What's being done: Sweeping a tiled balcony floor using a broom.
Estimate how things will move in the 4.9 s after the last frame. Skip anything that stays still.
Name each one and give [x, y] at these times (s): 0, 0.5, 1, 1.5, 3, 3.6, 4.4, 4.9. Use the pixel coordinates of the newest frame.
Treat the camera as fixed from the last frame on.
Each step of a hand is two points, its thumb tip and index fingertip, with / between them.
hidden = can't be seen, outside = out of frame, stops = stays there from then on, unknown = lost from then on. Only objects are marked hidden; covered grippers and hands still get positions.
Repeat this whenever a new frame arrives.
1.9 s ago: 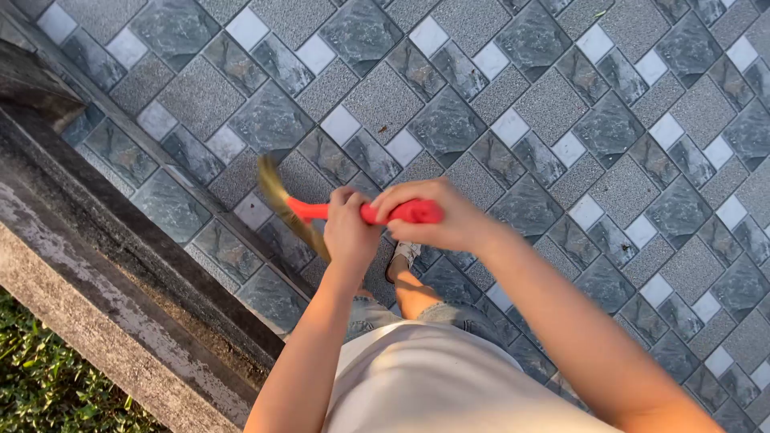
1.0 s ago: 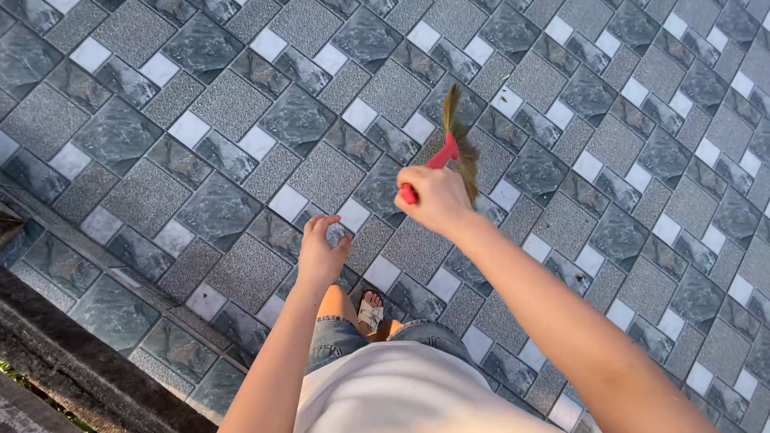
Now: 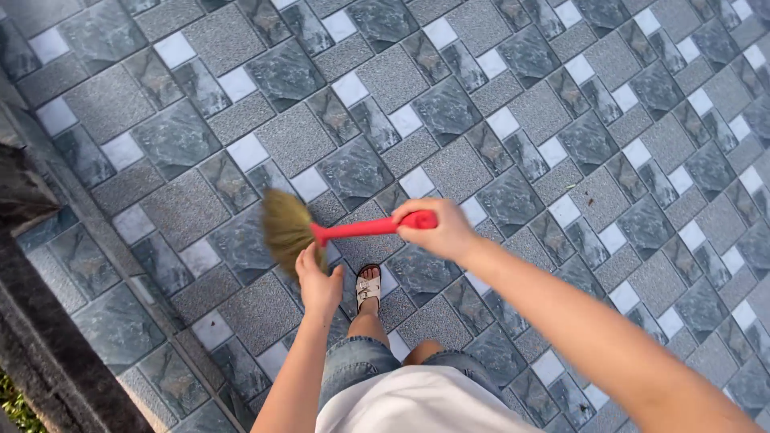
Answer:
grass broom with red handle: [332, 232] [568, 176] [451, 178] [670, 223] [695, 103] [609, 46] outside outside
left hand: [340, 268]/[310, 244] [401, 229]/[388, 204] [477, 207]/[455, 164] [571, 233]/[566, 195] [639, 130]/[645, 122] [609, 101]/[609, 73] [720, 107]/[716, 88] [671, 37]/[664, 31]
right hand: [401, 233]/[397, 222] [502, 200]/[510, 197] [546, 194]/[540, 183] [688, 245]/[692, 237] [679, 108]/[684, 102] [679, 79]/[682, 73] outside outside

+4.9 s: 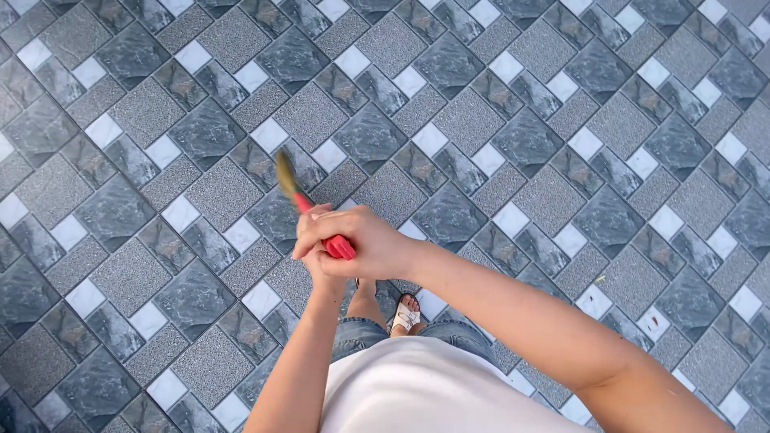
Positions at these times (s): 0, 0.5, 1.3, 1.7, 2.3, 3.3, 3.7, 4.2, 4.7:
grass broom with red handle: [302, 202] [312, 148] [308, 127] [225, 115] outside outside outside outside [577, 34]
left hand: [327, 221]/[328, 209] [313, 202]/[291, 177] [349, 143]/[334, 131] [296, 148]/[265, 121] outside outside outside outside [578, 90]/[577, 79]
right hand: [317, 258]/[307, 256] [361, 158]/[355, 152] [275, 125]/[273, 120] [294, 127]/[289, 123] outside outside outside outside [617, 17]/[617, 13]

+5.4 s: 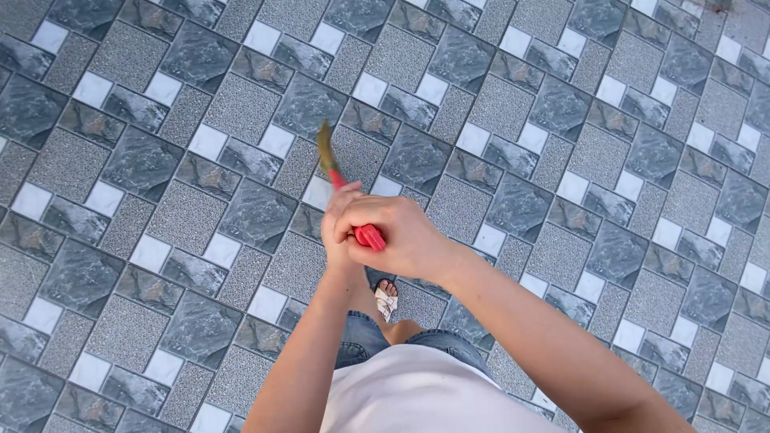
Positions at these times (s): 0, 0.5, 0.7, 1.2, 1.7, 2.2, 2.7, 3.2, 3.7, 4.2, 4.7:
grass broom with red handle: [337, 180] [354, 154] [439, 111] [307, 72] [403, 80] outside outside outside outside outside outside
left hand: [358, 205]/[365, 199] [383, 158]/[394, 156] [424, 141]/[435, 133] [337, 107]/[334, 97] [414, 99]/[422, 97] [472, 28]/[460, 10] [421, 21]/[421, 14] outside outside outside outside
right hand: [349, 247]/[342, 238] [392, 172]/[388, 165] [406, 149]/[404, 142] [332, 96]/[309, 81] [436, 76]/[422, 68] outside outside outside outside outside outside

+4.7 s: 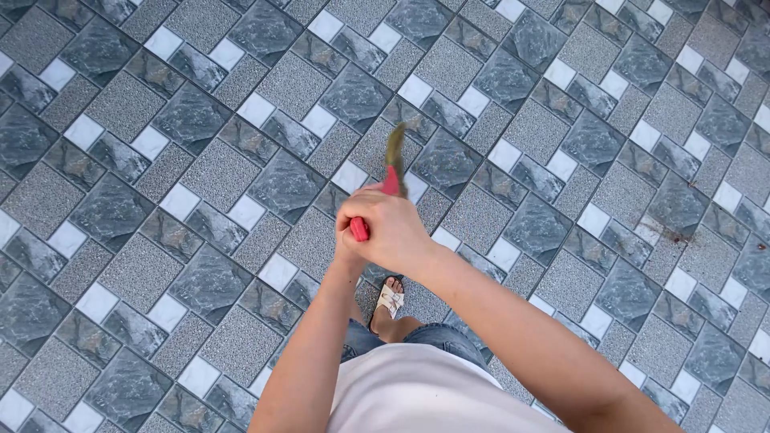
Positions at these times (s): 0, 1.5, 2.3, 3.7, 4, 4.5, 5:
grass broom with red handle: [391, 184] [451, 97] [738, 114] outside outside outside outside
left hand: [374, 210]/[379, 190] [472, 140]/[475, 118] [593, 141]/[597, 122] [670, 45]/[676, 18] [692, 8]/[693, 1] [741, 59]/[747, 34] outside
right hand: [348, 235]/[345, 228] [500, 124]/[498, 116] [652, 114]/[660, 107] outside outside outside outside

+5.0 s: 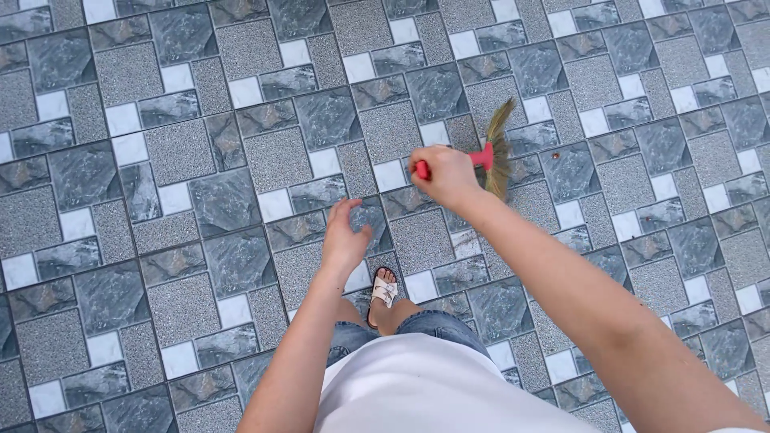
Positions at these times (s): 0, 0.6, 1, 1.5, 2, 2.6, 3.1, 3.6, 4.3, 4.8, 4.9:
grass broom with red handle: [479, 159] [274, 118] [430, 40] outside outside outside outside outside outside outside outside
left hand: [366, 226]/[358, 201] [332, 148]/[304, 126] [359, 96]/[342, 67] [370, 65]/[359, 33] [342, 32]/[318, 3] outside outside outside outside outside outside
right hand: [415, 175]/[415, 170] [336, 135]/[331, 127] [455, 47]/[454, 42] outside outside outside outside outside outside outside outside

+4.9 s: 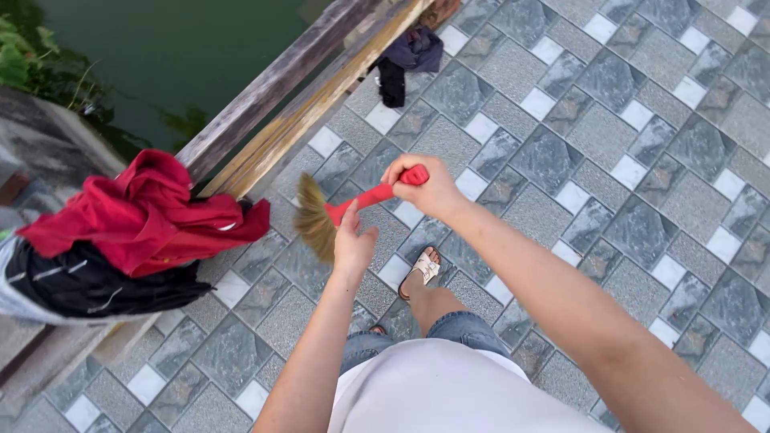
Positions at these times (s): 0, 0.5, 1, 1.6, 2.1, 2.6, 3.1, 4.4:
grass broom with red handle: [349, 207] [592, 119] [433, 43] [481, 19] outside [366, 107] [403, 179] [645, 339]
left hand: [376, 229]/[353, 201] [497, 172]/[497, 143] [475, 81]/[468, 70] [479, 60]/[490, 55] [414, 27]/[408, 20] [371, 87]/[365, 90] [399, 147]/[391, 151] [559, 294]/[559, 301]
right hand: [396, 185]/[393, 181] [575, 119]/[578, 113] [497, 42]/[496, 34] [468, 2]/outside outside [391, 36]/[385, 41] [424, 142]/[414, 150] [596, 312]/[592, 311]

